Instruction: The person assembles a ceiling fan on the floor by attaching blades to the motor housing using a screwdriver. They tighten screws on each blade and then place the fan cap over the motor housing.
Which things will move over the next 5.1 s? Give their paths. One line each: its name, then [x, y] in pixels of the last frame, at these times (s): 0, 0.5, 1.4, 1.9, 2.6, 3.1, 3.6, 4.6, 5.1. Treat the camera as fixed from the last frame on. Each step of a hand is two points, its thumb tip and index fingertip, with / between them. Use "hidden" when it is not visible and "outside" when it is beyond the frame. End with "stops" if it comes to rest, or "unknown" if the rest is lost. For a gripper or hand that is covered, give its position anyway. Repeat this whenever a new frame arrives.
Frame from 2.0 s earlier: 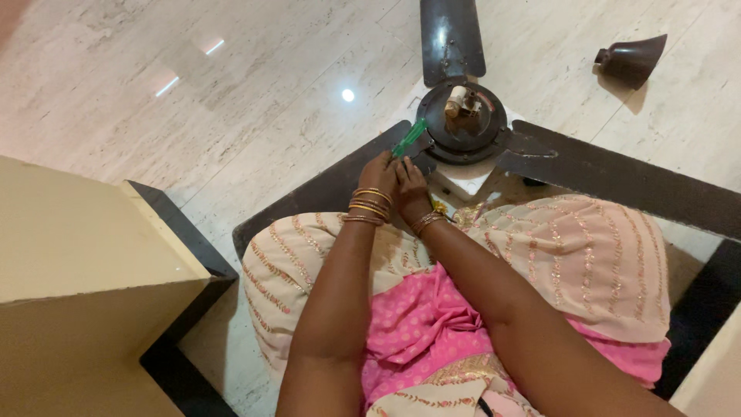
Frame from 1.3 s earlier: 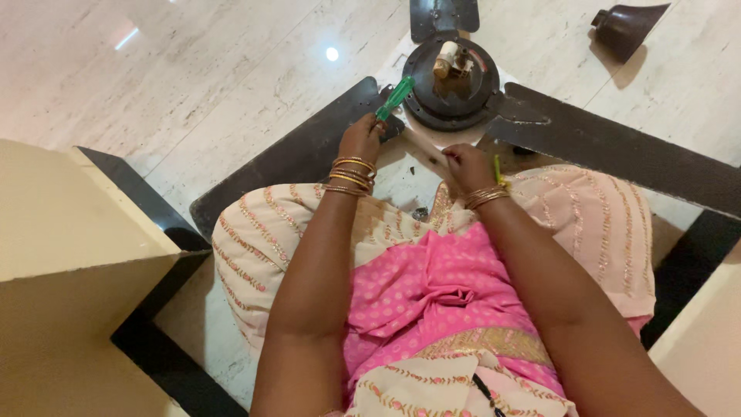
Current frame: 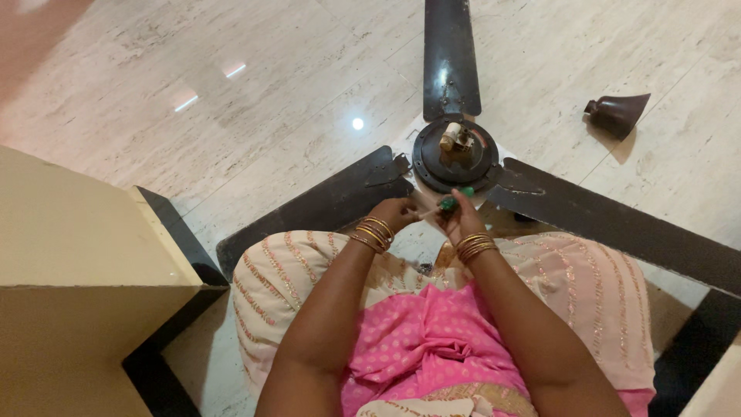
green-handled screwdriver: [447, 205] [517, 235] [528, 213] [525, 222] [494, 217] [443, 221] [442, 222] [440, 222] [447, 221]
left hand: [419, 218]/[412, 209] [418, 217]/[410, 203] [441, 196]/[403, 168] [436, 190]/[396, 163] [386, 185]/[365, 159] [344, 173]/[323, 172] [327, 163]/[320, 173] [351, 170]/[339, 176] [370, 178]/[351, 166]
right hand: [456, 191]/[449, 199] [512, 214]/[518, 227] [515, 198]/[513, 211] [509, 203]/[508, 218] [478, 205]/[479, 221] [426, 221]/[422, 221] [426, 224]/[422, 222] [425, 225]/[422, 223] [432, 227]/[428, 219]

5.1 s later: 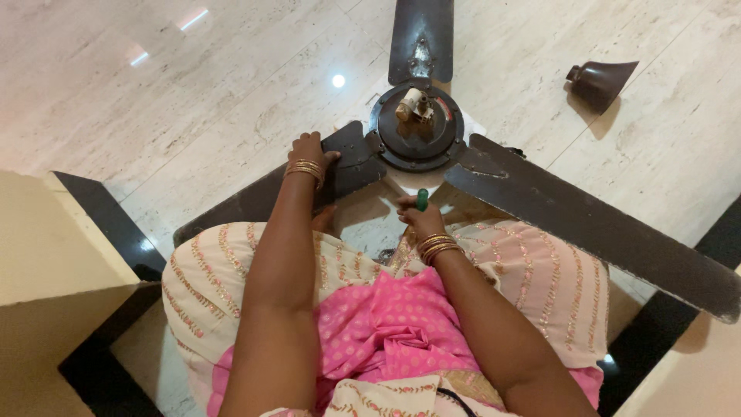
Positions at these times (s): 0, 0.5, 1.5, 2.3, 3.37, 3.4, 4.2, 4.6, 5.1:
green-handled screwdriver: [421, 203] [433, 200] [426, 212] [389, 193] [403, 196] stops
left hand: [340, 154]/[319, 141] [375, 183]/[372, 176] [362, 153]/[360, 149] [316, 138]/[310, 143] [342, 137]/[337, 138] [343, 135]/[339, 135] [388, 146]/[386, 137] stops
right hand: [405, 209]/[401, 200] [410, 194]/[415, 171] [409, 204]/[410, 185] [371, 198]/[370, 173] [381, 193]/[384, 174] stops

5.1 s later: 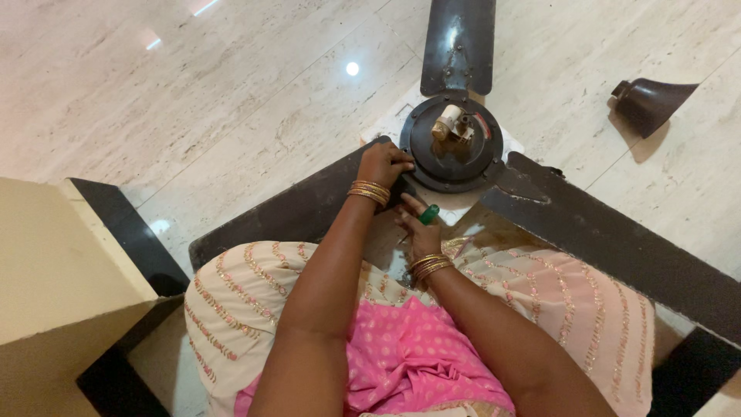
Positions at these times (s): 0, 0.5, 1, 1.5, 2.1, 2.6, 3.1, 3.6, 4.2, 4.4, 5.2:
green-handled screwdriver: [426, 217] [428, 217] [427, 214] [432, 209] [451, 162] [437, 153] [433, 152] [428, 150] [428, 143] stops
left hand: [411, 166]/[411, 156] [411, 165]/[412, 155] [412, 169]/[411, 158] [412, 167]/[409, 158] [413, 164]/[414, 156] [417, 164]/[418, 156] [419, 164]/[420, 154] [419, 163]/[421, 154] [427, 166]/[424, 154] stops
right hand: [403, 213]/[406, 195] [406, 213]/[407, 195] [404, 213]/[405, 196] [414, 197]/[414, 192] [437, 163]/[448, 151] [425, 165]/[429, 150] [421, 165]/[423, 152] [419, 163]/[421, 146] [416, 157]/[427, 136] [413, 157]/[428, 135] [413, 142]/[427, 125]

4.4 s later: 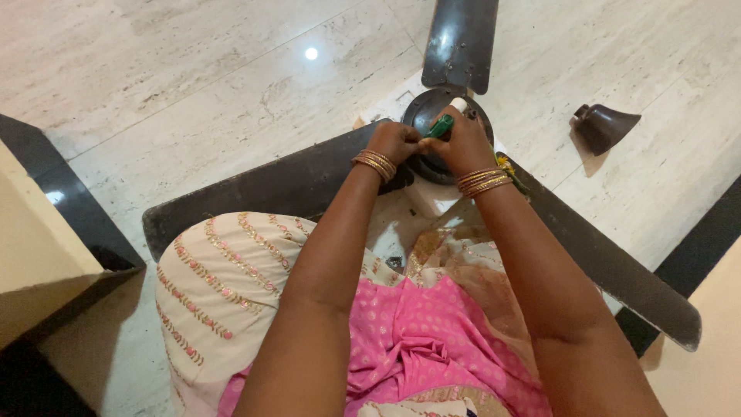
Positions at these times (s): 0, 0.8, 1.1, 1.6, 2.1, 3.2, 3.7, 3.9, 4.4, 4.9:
left hand: [425, 147]/[421, 143] [422, 152]/[421, 142] [420, 152]/[419, 143] [419, 152]/[419, 143] [420, 153]/[420, 144] [419, 153]/[420, 143] [419, 152]/[419, 144] [419, 152]/[420, 143] [380, 133]/[366, 121] [379, 135]/[367, 122]
right hand: [420, 144]/[440, 124] [427, 128]/[444, 113] [427, 134]/[438, 122] [431, 132]/[448, 122] [433, 129]/[454, 118] [443, 133]/[463, 126] [442, 139]/[439, 119] [437, 131]/[453, 124] [445, 136]/[445, 120] [433, 128]/[439, 102]

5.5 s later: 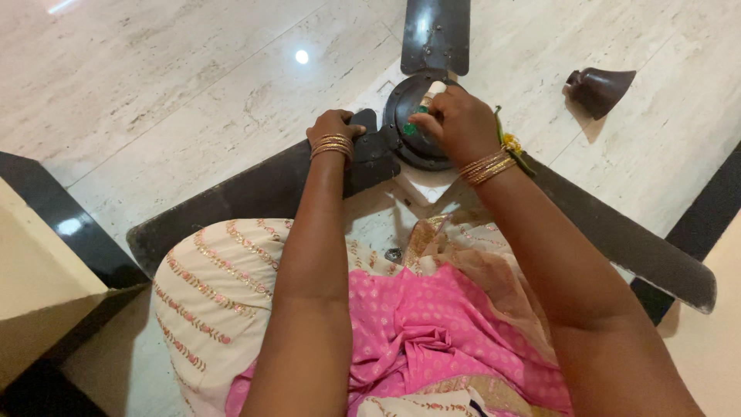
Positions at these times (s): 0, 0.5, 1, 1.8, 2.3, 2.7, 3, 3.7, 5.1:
green-handled screwdriver: [413, 123] [343, 62] [343, 62] [343, 62] [343, 62] [337, 46] [334, 54] [392, 130] [491, 162]
left hand: [363, 131]/[352, 118] [363, 133]/[349, 120] [364, 134]/[351, 121] [357, 136]/[344, 121] [331, 67]/[318, 75] [335, 77]/[321, 77] [324, 78]/[316, 83] [357, 153]/[351, 154] [380, 185]/[372, 157]
right hand: [413, 120]/[435, 116] [375, 138]/[379, 98] [383, 180]/[386, 146] [391, 182]/[397, 146] [389, 180]/[395, 147] [388, 184]/[394, 150] [392, 184]/[399, 149] [401, 183]/[410, 148] [465, 147]/[480, 128]

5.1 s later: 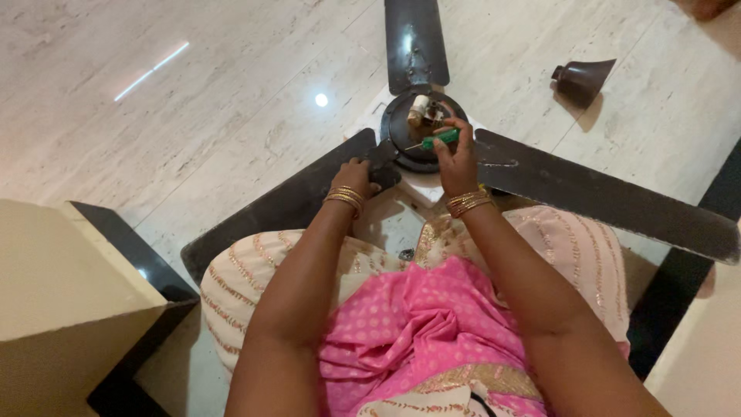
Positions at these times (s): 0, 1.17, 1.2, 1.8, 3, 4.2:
green-handled screwdriver: [435, 141] [403, 147] [403, 146] [391, 140] [397, 133] [393, 138]
right hand: [436, 139]/[445, 120] [410, 145]/[401, 136] [408, 146]/[401, 136] [386, 142]/[392, 132] [388, 138]/[396, 114] [394, 132]/[398, 122]

